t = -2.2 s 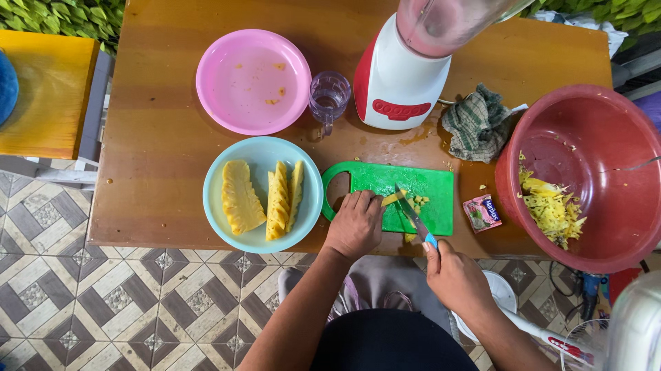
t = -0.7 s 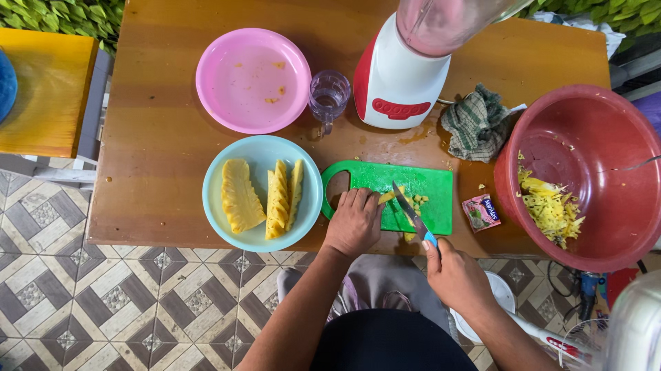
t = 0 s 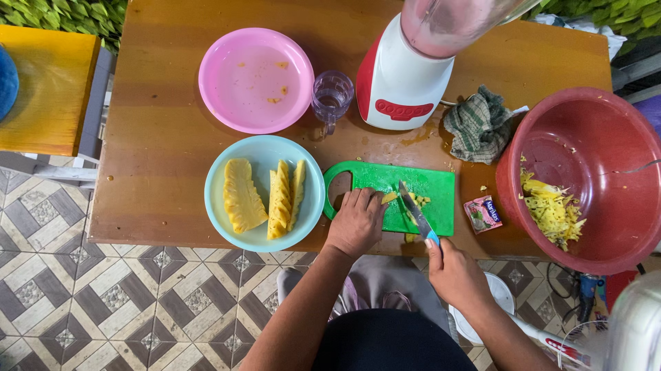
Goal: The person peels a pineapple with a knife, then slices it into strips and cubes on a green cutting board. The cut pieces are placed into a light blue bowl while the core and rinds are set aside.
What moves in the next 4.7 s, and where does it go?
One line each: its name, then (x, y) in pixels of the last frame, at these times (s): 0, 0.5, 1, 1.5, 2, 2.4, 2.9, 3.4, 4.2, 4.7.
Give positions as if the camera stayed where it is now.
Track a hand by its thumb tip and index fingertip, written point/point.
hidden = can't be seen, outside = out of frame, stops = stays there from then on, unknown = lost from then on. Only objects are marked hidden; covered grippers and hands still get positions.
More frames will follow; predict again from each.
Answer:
blue-handled knife: (426, 228) (423, 229) (424, 227) (414, 225) (414, 226) (421, 223) (413, 226) (409, 226) (432, 233) (454, 241)
left hand: (385, 208)/(381, 196) (385, 207)/(380, 196) (385, 207)/(380, 196) (385, 207)/(381, 196) (383, 207)/(380, 196) (382, 207)/(379, 200) (382, 207)/(381, 199) (383, 206)/(380, 199) (420, 243)/(431, 217) (406, 218)/(408, 193)
right hand: (429, 241)/(437, 248) (428, 245)/(437, 247) (428, 244)/(438, 249) (418, 239)/(426, 243) (419, 245)/(432, 251) (426, 235)/(435, 242) (418, 241)/(429, 246) (411, 239)/(422, 244) (432, 242)/(441, 241) (466, 264)/(473, 259)

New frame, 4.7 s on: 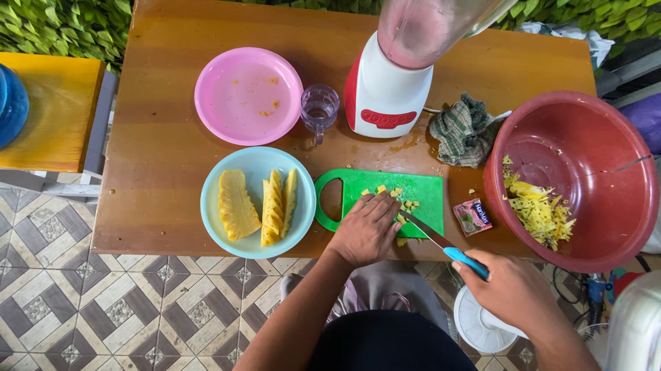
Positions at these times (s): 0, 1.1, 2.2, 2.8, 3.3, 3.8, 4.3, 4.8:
blue-handled knife: (446, 246) (456, 250) (438, 204) (435, 196) stops
pile of diced pineapple: (396, 203) (401, 207) (396, 204) (391, 194) (384, 189) (384, 195) stops
left hand: (398, 224)/(399, 200) (407, 224)/(401, 192) (371, 220)/(371, 196) (384, 213)/(378, 186) (379, 218)/(377, 192) stops
right hand: (459, 269)/(467, 264) (478, 261)/(456, 277) (441, 219)/(454, 209) (394, 196)/(403, 181) (384, 203)/(393, 178) (383, 208)/(385, 180) stops

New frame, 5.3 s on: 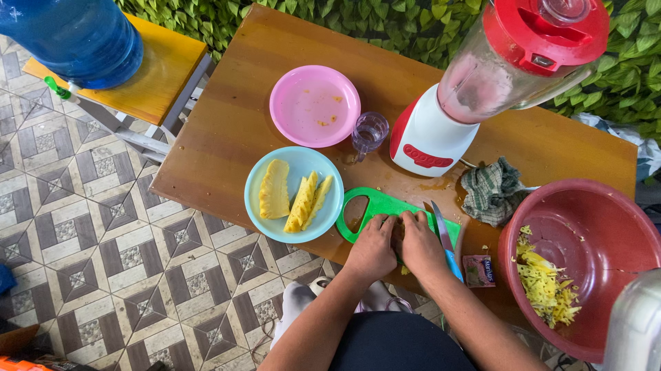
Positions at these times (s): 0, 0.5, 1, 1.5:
right hand: (403, 236)/(406, 216) (396, 232)/(405, 219) (396, 233)/(405, 220) (412, 244)/(422, 227)

